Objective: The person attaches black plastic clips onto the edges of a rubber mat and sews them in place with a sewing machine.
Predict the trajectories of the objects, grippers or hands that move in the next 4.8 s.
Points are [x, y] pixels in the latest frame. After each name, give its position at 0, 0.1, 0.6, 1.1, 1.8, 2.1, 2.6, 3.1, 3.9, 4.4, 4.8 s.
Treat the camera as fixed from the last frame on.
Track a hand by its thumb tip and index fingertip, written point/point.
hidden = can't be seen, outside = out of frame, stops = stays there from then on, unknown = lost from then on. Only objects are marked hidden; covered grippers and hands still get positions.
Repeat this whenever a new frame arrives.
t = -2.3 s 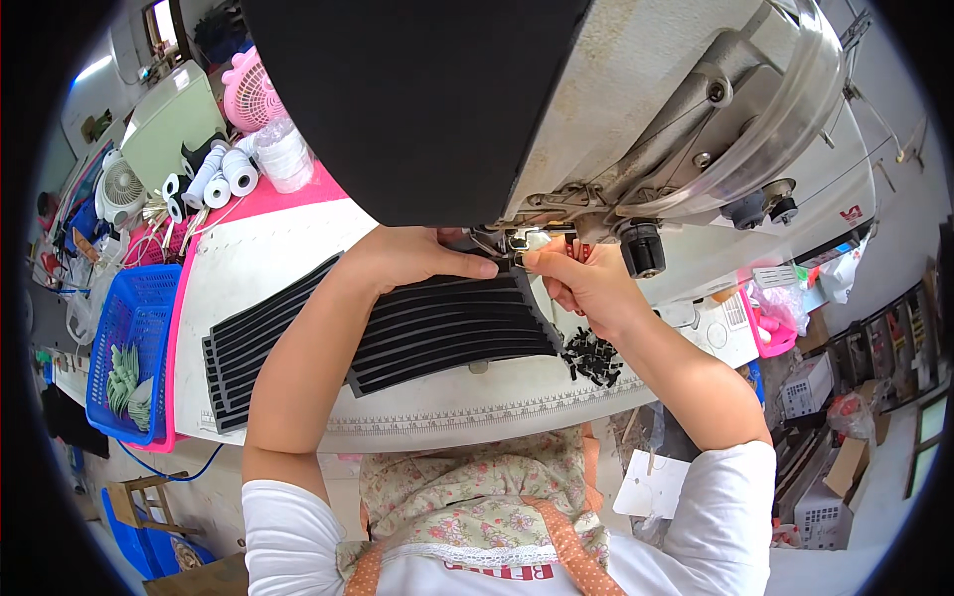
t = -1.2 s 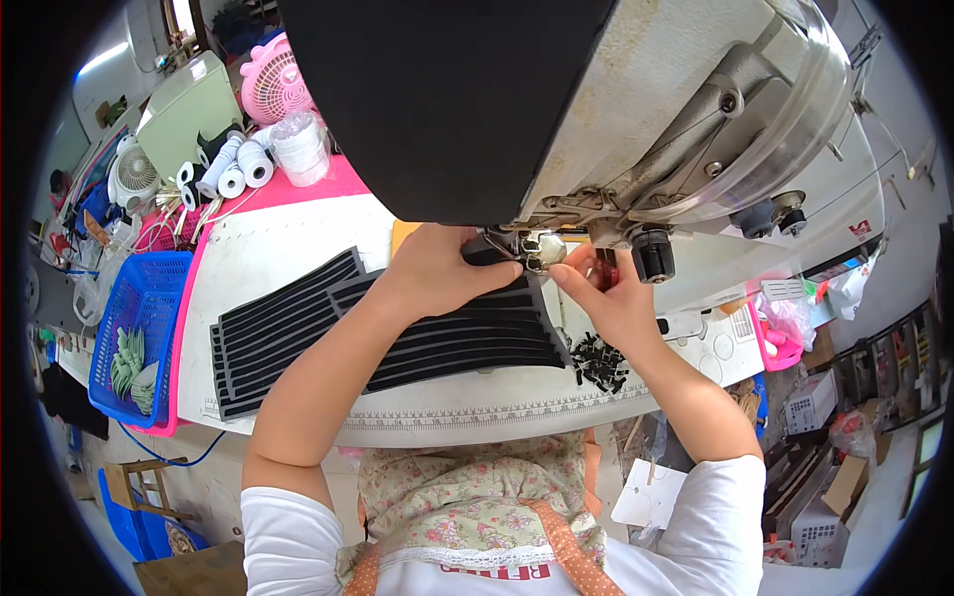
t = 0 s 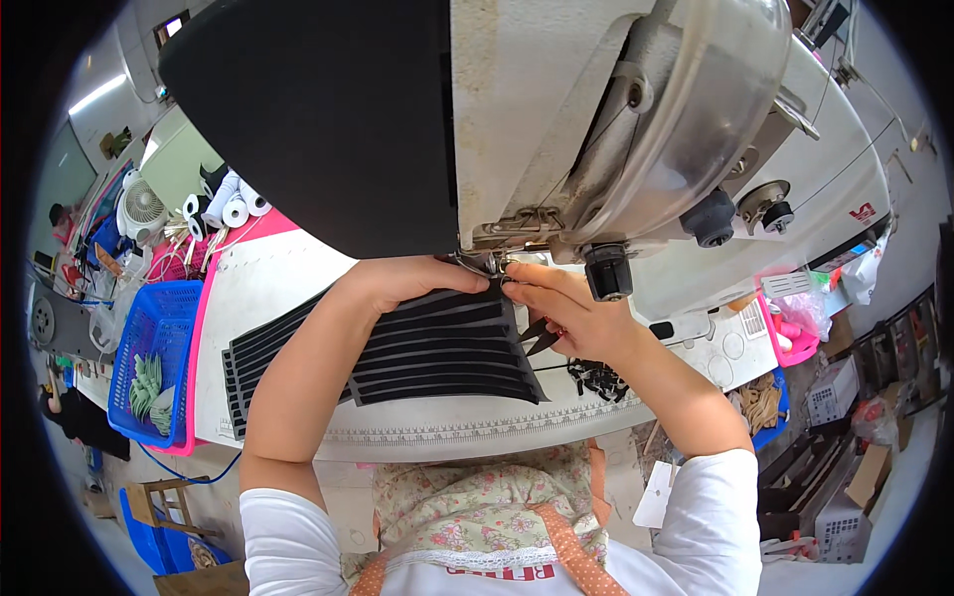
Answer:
left hand: [478, 285]/[482, 268] [480, 284]/[482, 269] [477, 285]/[483, 269] [478, 278]/[485, 264] [473, 276]/[482, 266] [474, 275]/[479, 259] [475, 281]/[473, 261] [475, 282]/[479, 260] [474, 273]/[479, 249] stops
right hand: [552, 307]/[519, 290] [552, 307]/[519, 290] [552, 306]/[516, 289] [553, 302]/[518, 283] [547, 303]/[520, 282] [548, 305]/[519, 284] [546, 304]/[521, 282] [548, 305]/[521, 284] [549, 304]/[521, 274] stops

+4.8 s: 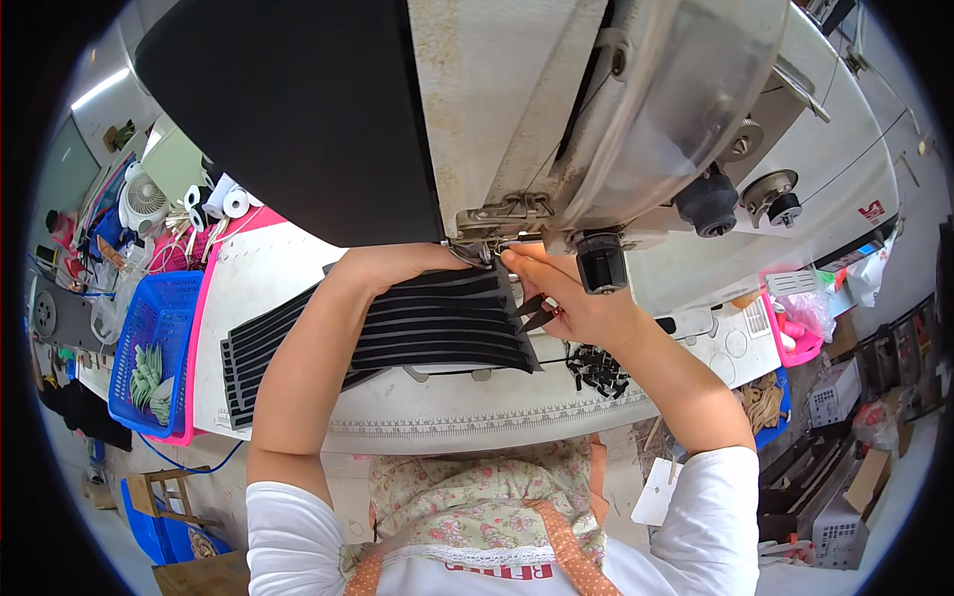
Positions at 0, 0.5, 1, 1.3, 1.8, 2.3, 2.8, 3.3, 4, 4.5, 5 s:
black striped mat: [428, 319] [489, 372] [511, 378] [506, 367] [546, 374] [540, 362] [540, 329] [539, 290] [539, 283] [536, 274] [516, 262]
red-handled thread snips: [538, 311] [644, 270] [610, 253] [590, 278] [623, 318] [629, 306] [633, 349] [635, 314] [631, 255] hidden hidden
left hand: [470, 263]/[473, 238] [480, 303]/[480, 300] [478, 298]/[484, 300] [489, 307]/[495, 307] [496, 304]/[502, 302] [490, 316]/[494, 306] [493, 327]/[496, 309] [491, 323]/[496, 307] [491, 322]/[497, 303] [486, 306]/[483, 299] [471, 264]/[454, 266]
right hand: [544, 292]/[519, 258] [609, 259]/[595, 249] [573, 235]/[571, 239] [571, 273]/[568, 280] [601, 321]/[601, 332] [608, 312]/[591, 310] [603, 357]/[599, 350] [605, 317]/[598, 310] [601, 259]/[597, 258] [595, 211]/[587, 207] [576, 198]/[572, 187]

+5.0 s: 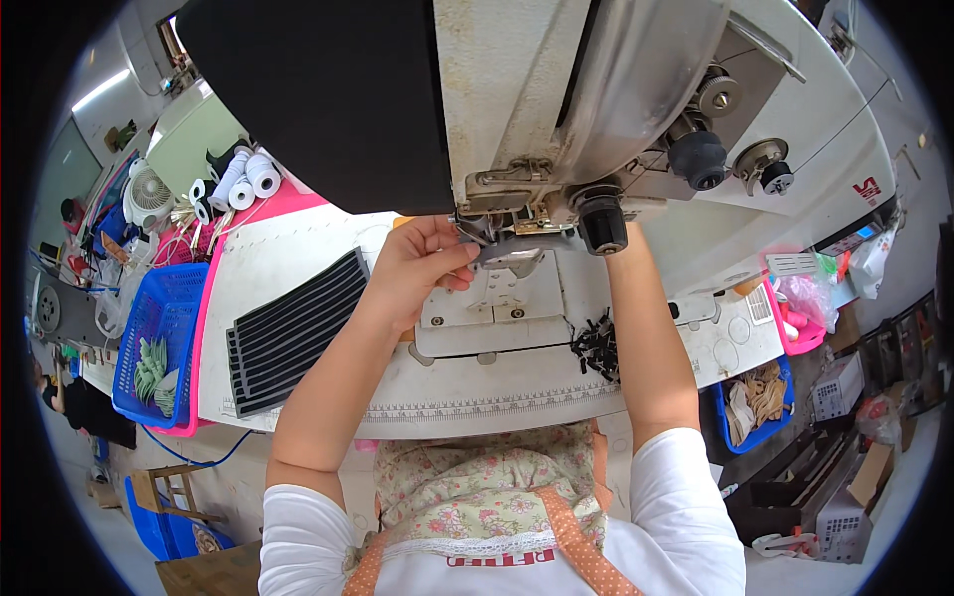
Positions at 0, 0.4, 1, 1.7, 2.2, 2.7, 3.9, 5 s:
black striped mat: [519, 246] [494, 239] [467, 239] [392, 245] [389, 240] [393, 238] [387, 236] [469, 367]
red-handled thread snips: hidden hidden [896, 303] hidden hidden hidden [706, 323] [571, 321]
left hand: [474, 245]/[458, 246] [468, 243]/[468, 234] [446, 211]/[446, 200] [469, 241]/[463, 224] [470, 239]/[469, 224] [472, 238]/[471, 222] [470, 233]/[467, 219] [498, 341]/[467, 318]
right hand: [578, 185]/[575, 173] [582, 185]/[576, 174] [891, 266]/[890, 262] [898, 179]/[890, 188] [899, 197]/[891, 197] [887, 240]/[875, 232] [671, 331]/[668, 321] [537, 332]/[533, 335]

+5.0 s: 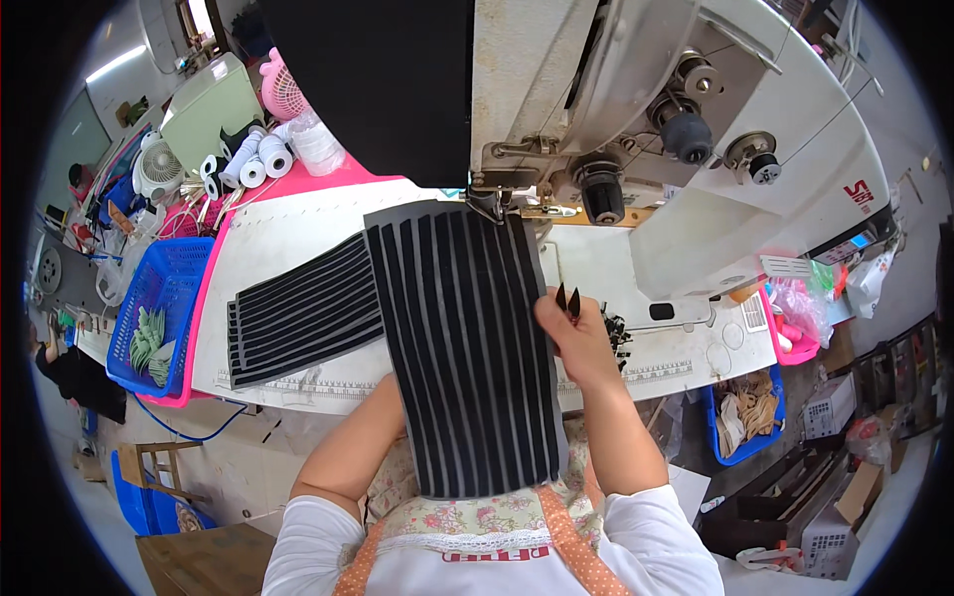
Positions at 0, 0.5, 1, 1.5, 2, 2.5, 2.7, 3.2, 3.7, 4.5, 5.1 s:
black striped mat: [465, 346] [455, 356] [455, 344] [455, 312] [454, 270] [453, 250] [455, 242] [462, 236] [461, 233] [441, 216] [434, 211]
red-handled thread snips: [568, 305] [563, 388] [574, 408] [573, 406] [566, 369] [566, 312] [564, 283] [583, 275] [538, 333] [531, 288] [529, 282]
black clip with metal loop: hidden hidden hidden [522, 450] [508, 407] [509, 351] [507, 318] [501, 279] [498, 284] [495, 245] [493, 240]
left hand: [495, 322]/[466, 300] [416, 446]/[423, 384] [432, 478]/[427, 396] [418, 439]/[414, 365] [408, 383]/[408, 316] [405, 326]/[411, 266] [407, 296]/[413, 240] [374, 278]/[450, 246] [480, 274]/[477, 259] [484, 240]/[481, 240] [478, 231]/[479, 227]
right hand: [534, 314]/[530, 317] [524, 391]/[542, 409] [535, 415]/[560, 435] [533, 412]/[558, 431] [522, 375]/[549, 397] [523, 316]/[554, 344] [518, 288]/[547, 316] [537, 260]/[546, 272] [518, 281]/[514, 277] [516, 250]/[515, 242] [519, 244]/[516, 233]

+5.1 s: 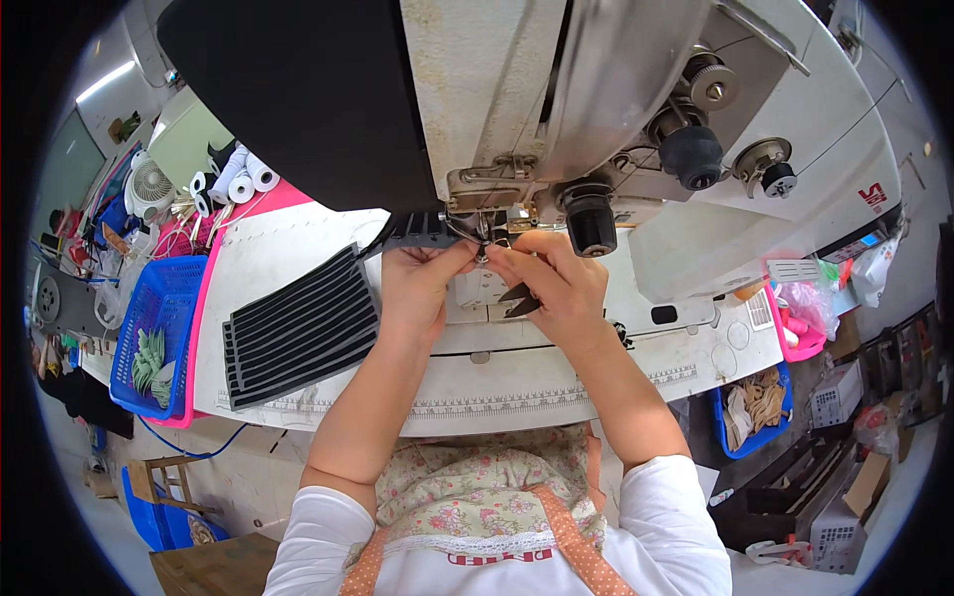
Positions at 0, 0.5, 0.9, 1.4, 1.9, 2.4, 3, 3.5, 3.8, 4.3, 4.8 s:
black striped mat: [417, 229] [418, 228] [417, 227] [421, 231] [398, 254] [371, 323] [401, 311] [451, 309] [469, 307] [453, 310] [436, 313]
red-handled thread snips: [520, 299] [527, 294] [527, 293] [589, 256] [617, 262] [555, 292] [554, 287] [601, 304] [624, 303] [574, 310] [620, 306]
black clip with metal loop: [481, 256] [483, 252] [483, 252] [488, 246] [492, 239] [497, 233] [499, 227] [498, 227] [495, 219] [495, 223] [495, 227]
black clip with metal loop: hidden hidden hidden hidden hidden hidden hidden hidden hidden [563, 331] [577, 311]
left hand: [465, 247]/[466, 243] [467, 245]/[461, 240] [468, 243]/[462, 234] [434, 241]/[445, 231] [379, 294]/[393, 266] [449, 380]/[429, 335] [456, 385]/[454, 346] [466, 263]/[462, 239] [474, 254]/[464, 240] unknown
right hand: [509, 259]/[503, 249] [511, 259]/[506, 247] [512, 260]/[505, 247] [545, 237]/[555, 228] [567, 249]/[565, 253] [511, 293]/[514, 294] [510, 289]/[508, 295] [568, 289]/[557, 289] [605, 308]/[602, 302] [580, 327]/[578, 324] [593, 318]/[595, 314]

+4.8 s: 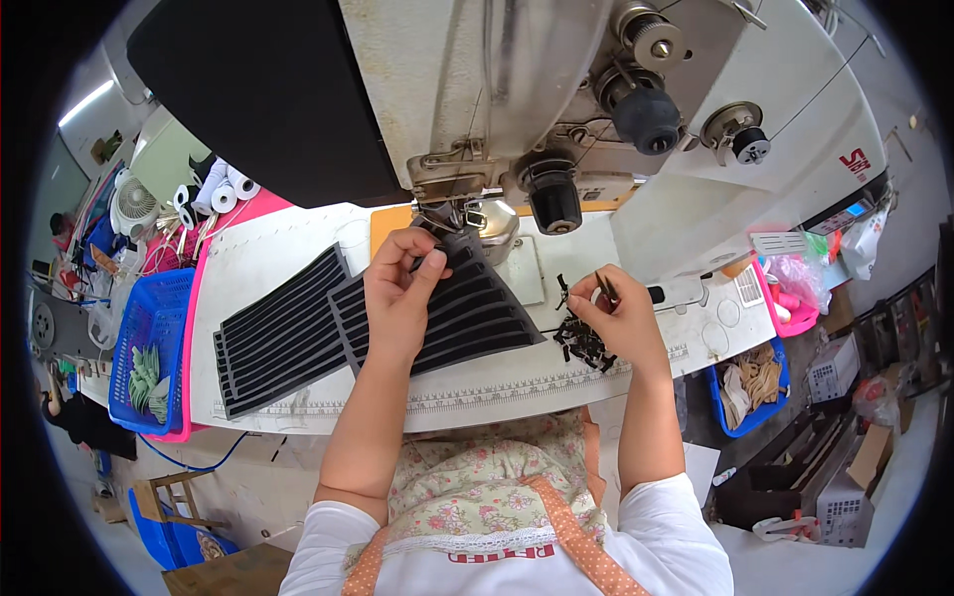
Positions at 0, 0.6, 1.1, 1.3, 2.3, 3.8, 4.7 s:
black striped mat: [435, 310] [435, 310] [435, 310] [435, 310] [414, 312] [390, 280] [392, 283]
red-handled thread snips: [607, 292] [578, 367] [571, 342] [575, 331] [567, 241] [554, 227] [544, 224]
black clip with metal loop: [563, 299] [531, 365] [516, 365] [512, 363] [501, 241] [479, 239] [478, 241]
left hand: [451, 260]/[434, 242] [521, 380]/[529, 342] [499, 384]/[500, 367] [500, 381]/[499, 361] [438, 264]/[423, 234] [455, 250]/[455, 199] [460, 247]/[460, 203]
right hand: [580, 305]/[582, 301] [553, 375]/[555, 368] [525, 380]/[532, 362] [524, 378]/[525, 353] [525, 248]/[530, 246] [492, 247]/[508, 254] [489, 248]/[506, 252]

